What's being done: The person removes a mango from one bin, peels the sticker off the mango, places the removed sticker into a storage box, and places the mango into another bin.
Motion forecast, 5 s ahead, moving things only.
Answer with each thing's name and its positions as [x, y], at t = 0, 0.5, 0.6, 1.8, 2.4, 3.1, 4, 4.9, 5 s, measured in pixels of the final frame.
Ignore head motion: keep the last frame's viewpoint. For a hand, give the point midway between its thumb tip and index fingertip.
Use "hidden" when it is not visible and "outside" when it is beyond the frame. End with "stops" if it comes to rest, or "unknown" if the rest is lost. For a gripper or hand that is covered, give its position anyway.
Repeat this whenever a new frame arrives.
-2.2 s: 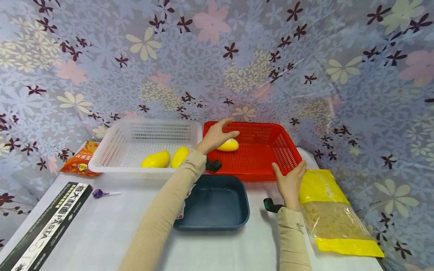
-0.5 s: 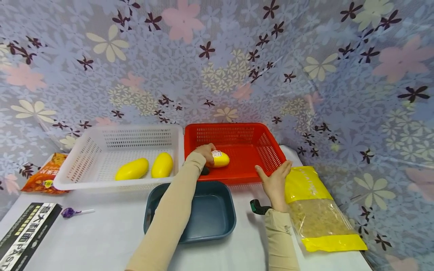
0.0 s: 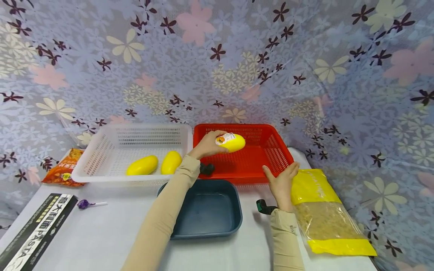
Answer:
yellow mango: [231, 142] [225, 159] [222, 167] [215, 258] [206, 264] [201, 265] [200, 260] [197, 269] [197, 269]
white fruit label sticker: [226, 139] [219, 156] [217, 163] [209, 253] [201, 260] [195, 262] [197, 258] [195, 270] [195, 270]
left hand: [233, 143] [228, 159] [225, 166] [219, 251] [212, 259] [207, 260] [204, 259] [200, 257] [201, 257]
right hand: [285, 163] [285, 163] [285, 163] [284, 166] [265, 171] [210, 241] [205, 253] [199, 263] [199, 264]

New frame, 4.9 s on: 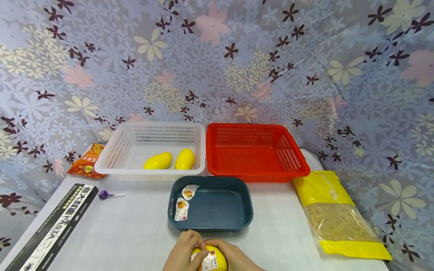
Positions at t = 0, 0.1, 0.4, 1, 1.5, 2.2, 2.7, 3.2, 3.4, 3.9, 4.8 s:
yellow mango: [209, 260] [209, 260] [210, 260] [212, 255] [209, 255] [212, 252] [207, 254] stops
white fruit label sticker: [207, 261] [208, 261] [208, 262] [209, 255] [206, 251] [207, 254] [189, 221] [197, 213] [196, 213] [200, 208] [195, 207]
left hand: [212, 249] [213, 250] [213, 249] [210, 242] [210, 238] [207, 240] [197, 213] [202, 207] [201, 211] [202, 213] [183, 166]
right hand: [211, 256] [211, 257] [212, 257] [215, 248] stops

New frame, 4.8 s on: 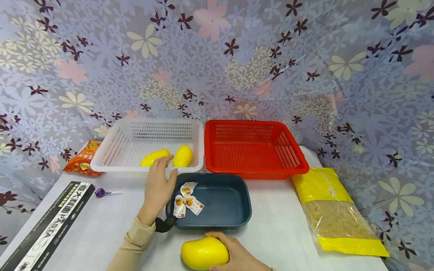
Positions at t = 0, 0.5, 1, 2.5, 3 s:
yellow mango: [205, 254] [205, 253] [205, 253] [196, 199] hidden
left hand: [181, 164] [133, 154] [114, 160] unknown
right hand: [211, 246] [212, 247] [212, 247] [205, 195] unknown

